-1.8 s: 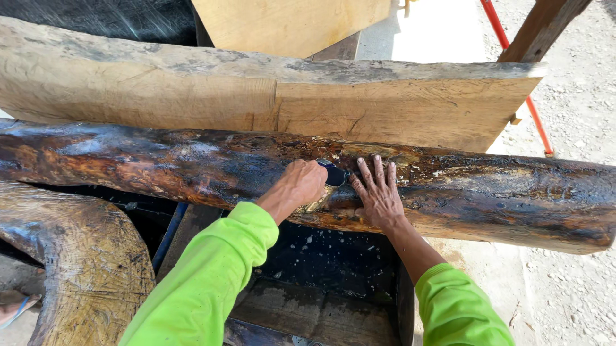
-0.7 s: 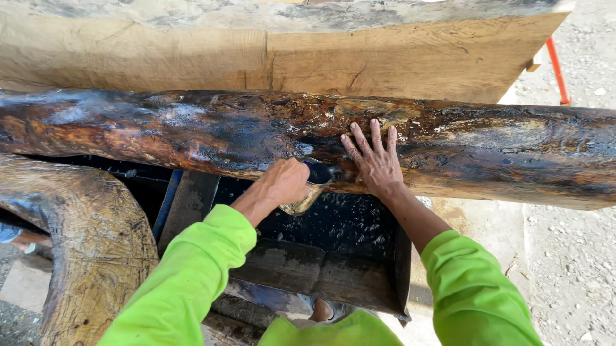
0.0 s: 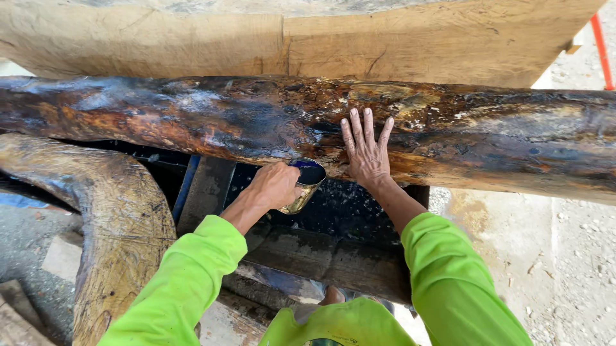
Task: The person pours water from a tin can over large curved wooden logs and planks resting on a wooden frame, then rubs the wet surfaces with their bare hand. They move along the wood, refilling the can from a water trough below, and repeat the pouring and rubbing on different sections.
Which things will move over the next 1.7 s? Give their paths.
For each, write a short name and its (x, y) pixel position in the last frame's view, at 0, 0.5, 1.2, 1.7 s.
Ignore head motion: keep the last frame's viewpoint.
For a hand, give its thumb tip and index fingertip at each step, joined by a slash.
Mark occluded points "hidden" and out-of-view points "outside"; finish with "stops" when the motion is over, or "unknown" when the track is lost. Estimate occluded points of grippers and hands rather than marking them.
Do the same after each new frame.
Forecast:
ribbed gold tin can: (301, 186) (315, 175) (366, 147) (296, 161)
left hand: (300, 192)/(287, 185) (315, 177)/(301, 169) (364, 147)/(350, 134) (293, 162)/(286, 164)
right hand: (344, 168)/(346, 120) (370, 165)/(367, 121) (389, 138)/(407, 97) (361, 151)/(373, 102)

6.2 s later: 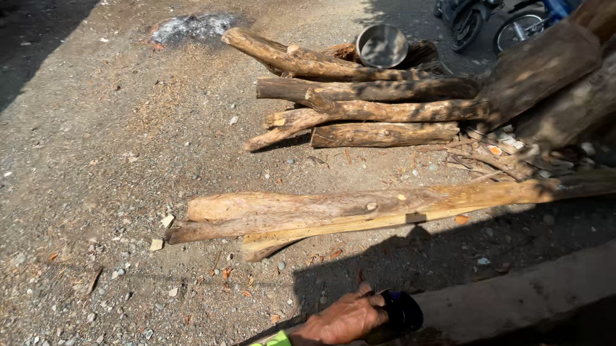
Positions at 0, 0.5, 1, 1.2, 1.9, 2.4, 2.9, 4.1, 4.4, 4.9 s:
ribbed gold tin can: (393, 315) outside outside outside outside outside outside outside outside outside
left hand: (375, 322)/(384, 325) outside outside outside outside outside outside outside outside outside

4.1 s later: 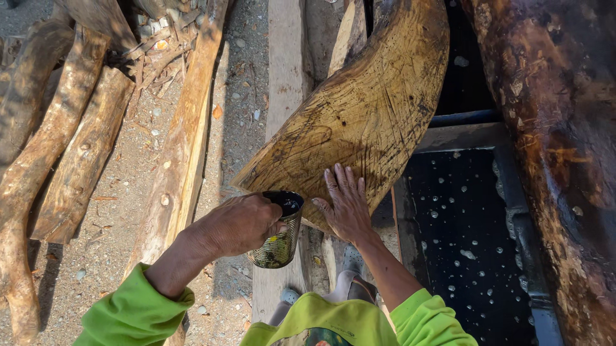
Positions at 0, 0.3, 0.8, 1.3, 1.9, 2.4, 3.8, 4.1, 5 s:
ribbed gold tin can: (277, 231) (295, 198) (313, 169) (326, 130) (345, 87) (339, 151) (325, 123) (334, 109) (337, 106)
left hand: (287, 229)/(266, 226) (307, 194)/(284, 195) (325, 156)/(303, 163) (343, 109)/(318, 124) (348, 94)/(328, 101) (349, 141)/(328, 149) (340, 108)/(323, 116) (346, 98)/(327, 103) (347, 99)/(326, 108)
right hand: (316, 202)/(329, 170) (326, 197)/(333, 163) (330, 145)/(343, 114) (328, 111)/(345, 78) (351, 116)/(366, 83) (363, 154)/(379, 121) (366, 93)/(377, 76) (364, 95)/(371, 83) (356, 102)/(371, 81)

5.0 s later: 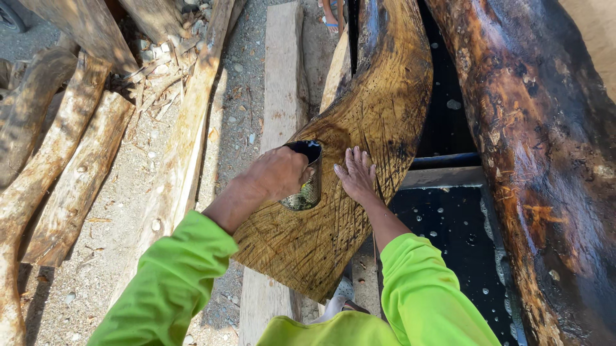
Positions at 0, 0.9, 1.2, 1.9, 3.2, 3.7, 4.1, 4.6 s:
ribbed gold tin can: (302, 176) (260, 298) (290, 339) outside outside outside outside outside
left hand: (310, 171)/(293, 176) (254, 318)/(244, 316) outside outside outside outside outside outside
right hand: (328, 160)/(346, 137) (268, 327)/(316, 286) outside/(344, 343) outside outside outside outside outside

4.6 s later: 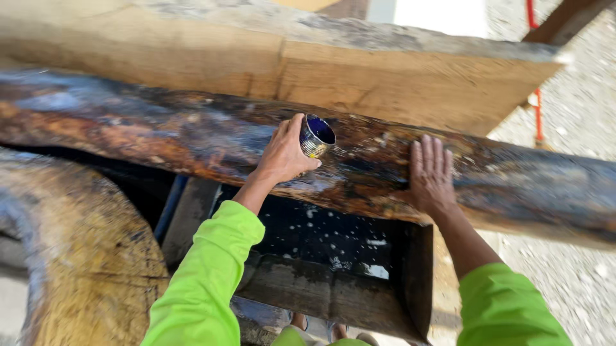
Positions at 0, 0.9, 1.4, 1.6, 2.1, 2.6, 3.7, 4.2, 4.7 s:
ribbed gold tin can: (315, 136) (202, 116) (273, 124) (305, 131) (372, 148) (339, 139) (182, 130) (253, 120) (355, 149)
left hand: (317, 165)/(301, 112) (204, 139)/(196, 96) (269, 147)/(276, 101) (299, 154)/(312, 108) (359, 171)/(380, 123) (329, 163)/(342, 114) (191, 152)/(165, 110) (251, 144)/(255, 100) (341, 168)/(368, 126)
right hand: (392, 196)/(420, 142) (386, 198)/(414, 143) (390, 199)/(418, 144) (389, 199)/(419, 144) (394, 203)/(426, 146) (394, 206)/(425, 148) (388, 202)/(417, 147) (394, 206)/(424, 149) (396, 210)/(427, 153)

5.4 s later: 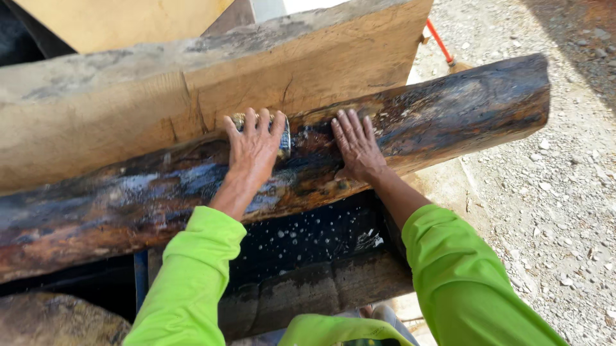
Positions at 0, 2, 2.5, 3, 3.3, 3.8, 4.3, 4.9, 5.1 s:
ribbed gold tin can: (271, 136) hidden hidden (304, 239) (306, 258) (193, 274) (97, 250) (85, 215) (100, 205)
left hand: (266, 143)/(277, 112) (255, 237)/(252, 235) (263, 244)/(262, 241) (311, 244)/(305, 244) (313, 274)/(308, 272) (207, 285)/(195, 282) (110, 252)/(97, 254) (101, 231)/(81, 227) (115, 224)/(95, 219)

